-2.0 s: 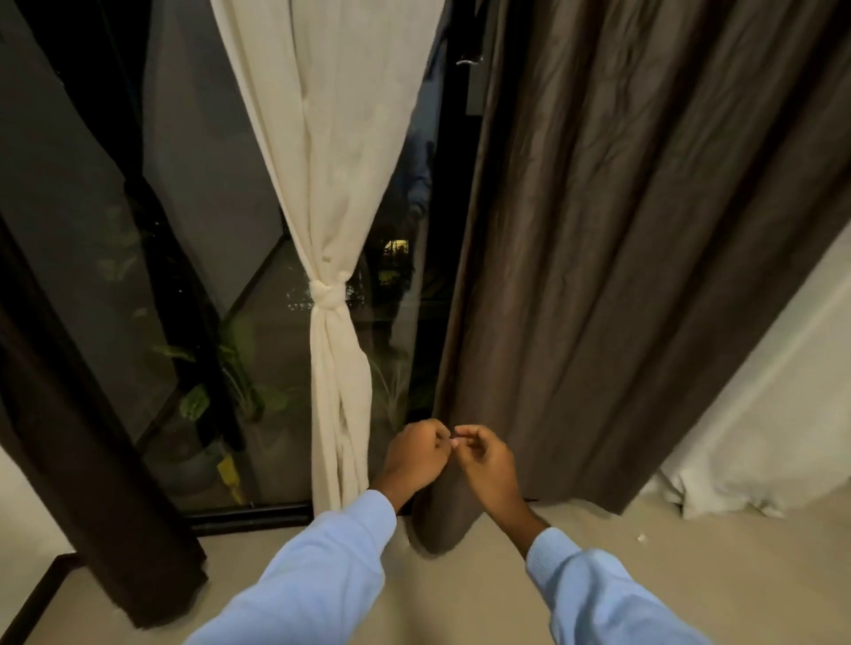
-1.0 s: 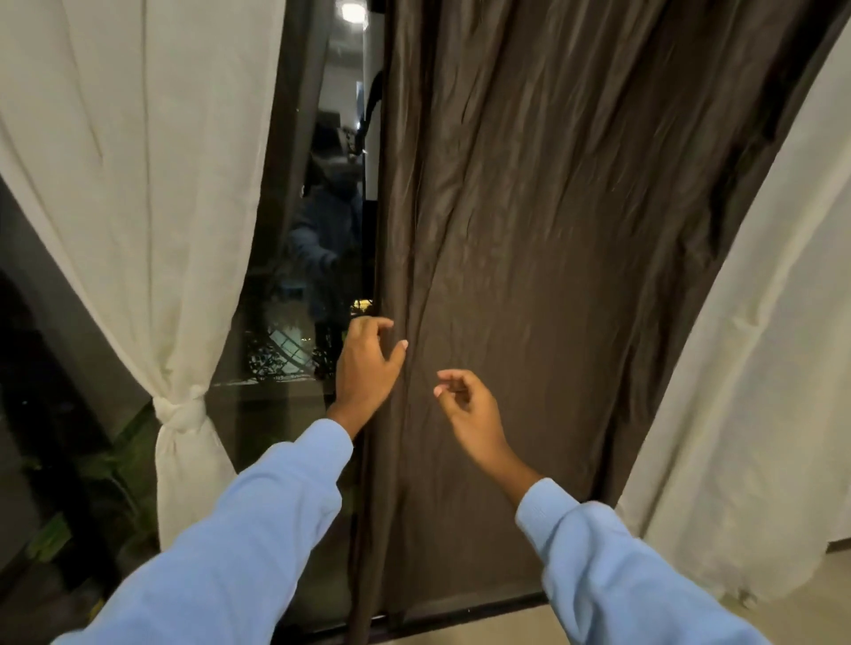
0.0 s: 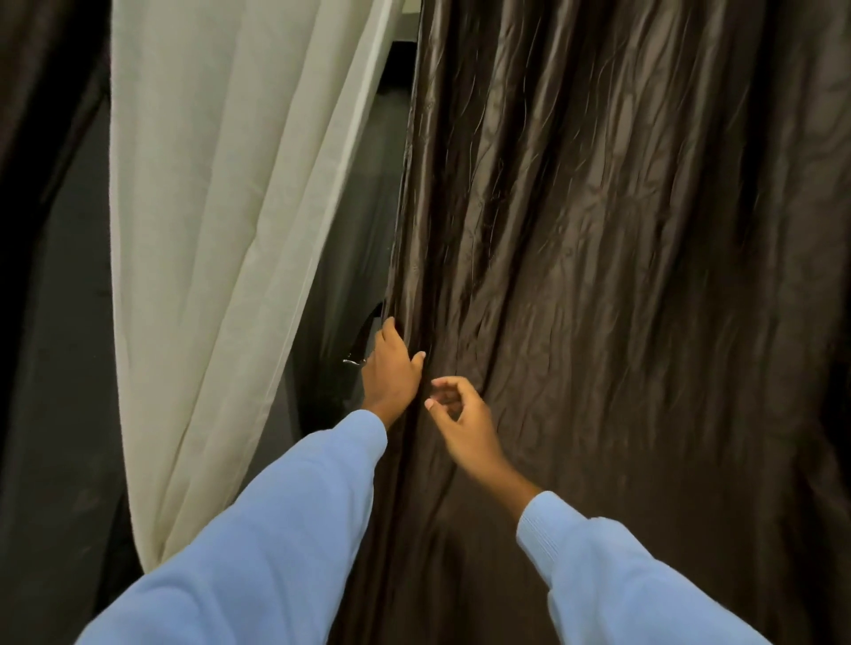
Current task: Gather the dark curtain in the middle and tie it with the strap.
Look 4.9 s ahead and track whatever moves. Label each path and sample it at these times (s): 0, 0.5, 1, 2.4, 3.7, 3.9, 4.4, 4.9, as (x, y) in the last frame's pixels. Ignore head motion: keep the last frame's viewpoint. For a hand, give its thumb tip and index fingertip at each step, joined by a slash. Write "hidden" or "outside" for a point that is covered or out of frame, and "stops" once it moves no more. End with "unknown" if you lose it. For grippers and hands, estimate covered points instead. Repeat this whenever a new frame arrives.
dark brown satin curtain: (598, 332) (556, 335) (555, 330) (514, 332) (601, 343) (630, 343) (688, 333) (627, 335)
left hand: (422, 351)/(390, 318) (406, 360)/(408, 329) (413, 362)/(417, 341) (394, 361)/(391, 333) (471, 349)/(464, 372) (466, 317)/(466, 339) (508, 317)/(501, 353) (487, 322)/(480, 352)
right hand: (429, 402)/(431, 385) (455, 347)/(495, 330) (442, 344)/(510, 329) (450, 344)/(453, 353) (497, 384)/(494, 365) (503, 387)/(495, 356) (484, 413)/(470, 396) (474, 419)/(471, 367)

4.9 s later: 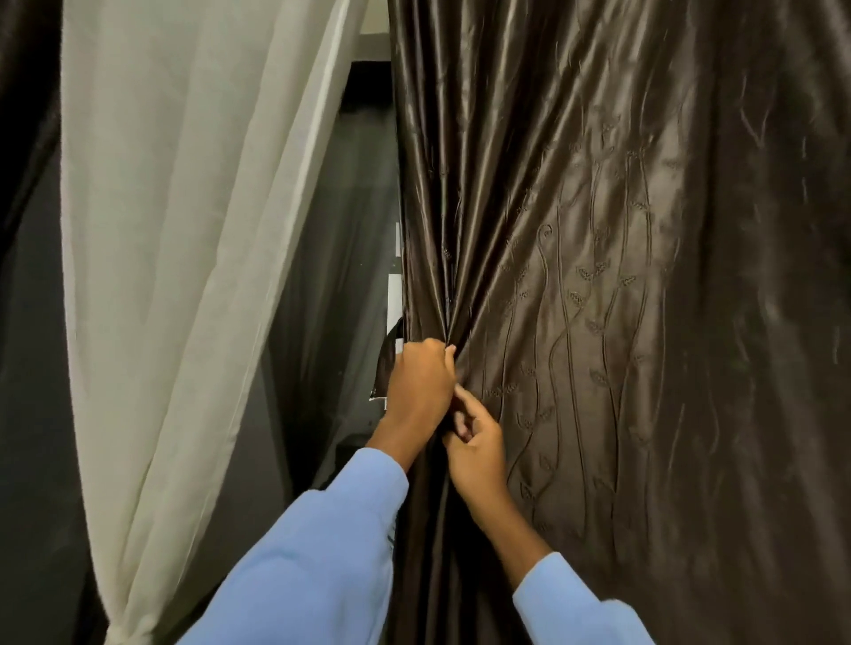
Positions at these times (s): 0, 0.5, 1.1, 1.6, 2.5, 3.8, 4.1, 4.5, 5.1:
dark brown satin curtain: (585, 346) (622, 372) (609, 350) (596, 353) (592, 341) (577, 349) (588, 352) (566, 348) (559, 349)
left hand: (452, 338)/(446, 369) (451, 358)/(440, 377) (447, 362)/(438, 380) (465, 359)/(459, 372) (493, 341)/(496, 368) (495, 364)/(491, 374) (485, 368)/(487, 379) (488, 368)/(485, 379) (465, 374)/(474, 386)
right hand: (446, 436)/(440, 383) (542, 376)/(668, 354) (556, 355)/(589, 336) (524, 352)/(529, 336) (493, 361)/(493, 354) (635, 362)/(691, 359) (613, 352)/(645, 342) (522, 382)/(528, 372) (563, 397)/(544, 368)

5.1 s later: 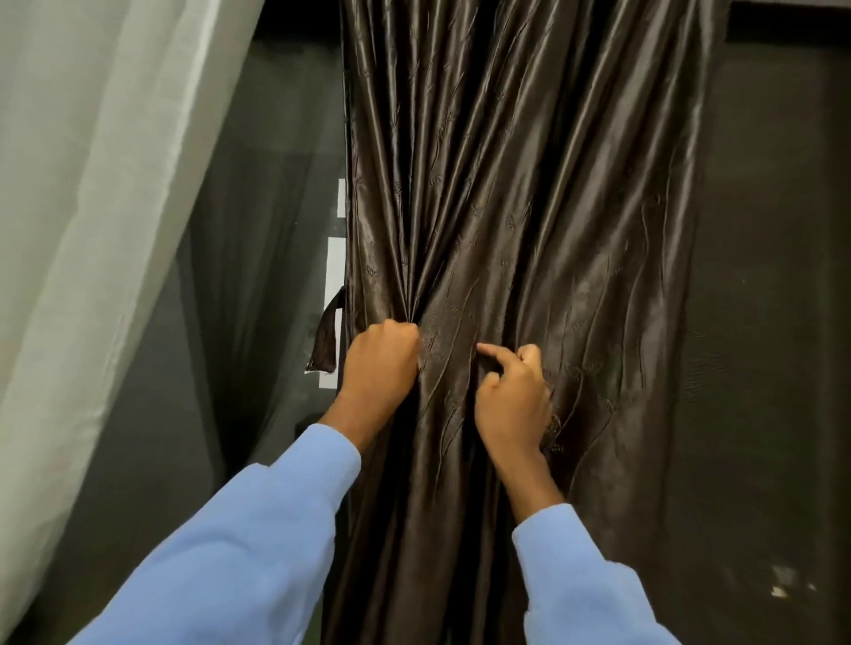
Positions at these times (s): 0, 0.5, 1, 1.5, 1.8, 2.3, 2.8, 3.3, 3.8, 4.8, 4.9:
dark brown satin curtain: (499, 319) (495, 310) (487, 309) (497, 308) (491, 304) (477, 314) (488, 316) (490, 314) (429, 301) (412, 272) (411, 277)
left hand: (393, 345)/(400, 359) (404, 342)/(406, 351) (388, 345)/(400, 356) (381, 336)/(382, 347) (394, 337)/(398, 348) (434, 311)/(420, 344) (422, 336)/(420, 352) (423, 339)/(417, 351) (424, 342)/(418, 352) (421, 342)/(420, 353) (416, 340)/(414, 346)
right hand: (501, 373)/(483, 340) (459, 340)/(487, 347) (482, 344)/(487, 357) (567, 364)/(615, 324) (472, 328)/(496, 313) (424, 357)/(418, 355) (515, 357)/(523, 346) (593, 355)/(596, 356) (468, 302)/(475, 286) (419, 299)/(414, 308) (416, 296)/(428, 287)

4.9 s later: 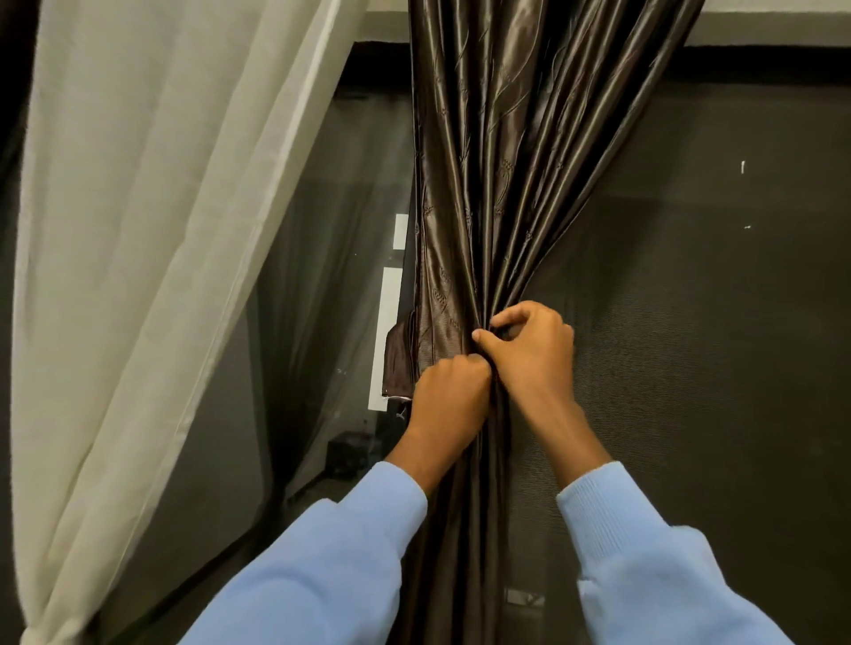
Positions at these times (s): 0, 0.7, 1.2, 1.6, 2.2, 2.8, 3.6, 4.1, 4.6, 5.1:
dark brown satin curtain: (472, 313) (488, 318) (482, 318) (498, 308) (505, 283) (505, 279) (517, 264) (534, 269) (534, 262) (533, 244)
dark brown curtain strap: (398, 362) (398, 362) (406, 328) (435, 335) (500, 322) (497, 317) (508, 307) (502, 294) (511, 288) (528, 315)
left hand: (474, 373)/(472, 378) (487, 372)/(484, 377) (403, 327)/(404, 330) (471, 335)/(471, 342) (531, 323)/(495, 345) (503, 360)/(487, 354) (471, 307)/(495, 312) (490, 297)/(515, 319) (459, 270)/(461, 271) (555, 277)/(514, 261)
right hand: (477, 331)/(488, 323) (470, 330)/(492, 362) (483, 331)/(502, 347) (489, 336)/(495, 334) (499, 349)/(491, 350) (495, 318)/(507, 334) (481, 310)/(496, 304) (499, 311)/(506, 314) (521, 297)/(535, 294) (513, 318)/(514, 313)

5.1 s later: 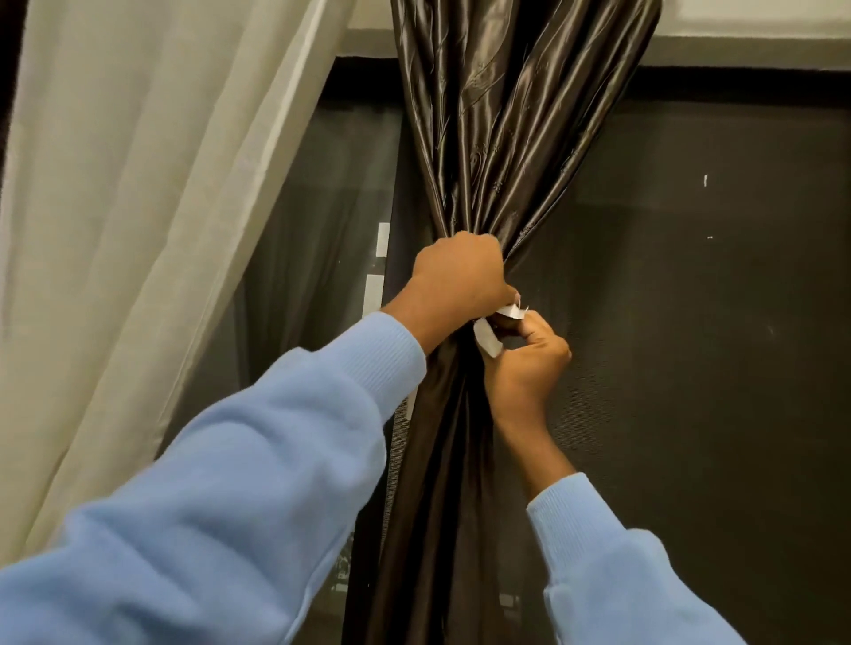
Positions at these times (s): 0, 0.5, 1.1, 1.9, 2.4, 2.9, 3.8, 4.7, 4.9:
dark brown satin curtain: (472, 226) (472, 226) (472, 226) (472, 226) (472, 226) (472, 226) (472, 226) (475, 290) (467, 302)
dark brown curtain strap: (499, 322) (487, 323) (472, 317) (472, 298) (477, 303) (477, 303) (481, 298) (461, 323) (461, 323)
left hand: (520, 286)/(481, 272) (514, 287)/(496, 271) (469, 280)/(471, 280) (466, 286)/(472, 283) (468, 283)/(468, 294) (471, 270)/(471, 279) (474, 265)/(470, 290) (465, 350)/(448, 339) (450, 377)/(446, 396)
right hand: (482, 325)/(482, 320) (472, 326)/(482, 329) (472, 360)/(469, 341) (486, 272)/(486, 271) (476, 281)/(466, 282) (487, 280)/(470, 290) (475, 312)/(476, 317) (473, 369)/(478, 369) (467, 378)/(471, 380)

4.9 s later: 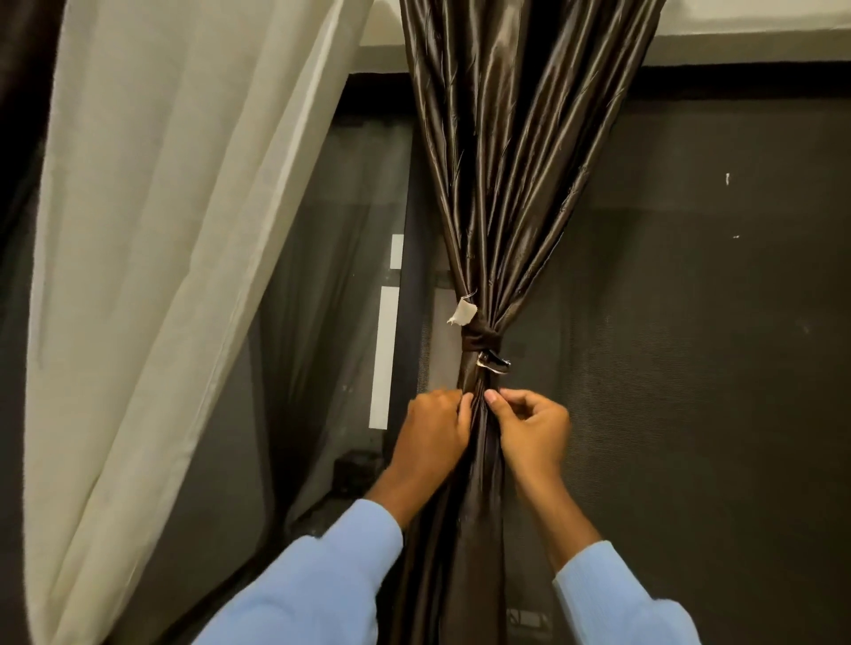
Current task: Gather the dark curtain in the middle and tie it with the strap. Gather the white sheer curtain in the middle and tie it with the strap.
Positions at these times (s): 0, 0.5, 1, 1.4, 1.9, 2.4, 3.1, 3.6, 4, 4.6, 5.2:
dark brown satin curtain: (485, 313) (489, 318) (482, 322) (484, 328) (490, 351) outside stops
left hand: (469, 390)/(466, 410) (472, 397)/(474, 409) (467, 423)/(471, 432) (441, 463)/(444, 469) (454, 509)/(448, 476) (502, 634)/(497, 564) outside outside outside outside outside
right hand: (487, 391)/(492, 392) (489, 413)/(492, 422) (484, 425)/(488, 412) (467, 489)/(466, 490) (474, 513)/(504, 477) (502, 604)/(477, 624) outside outside outside outside outside

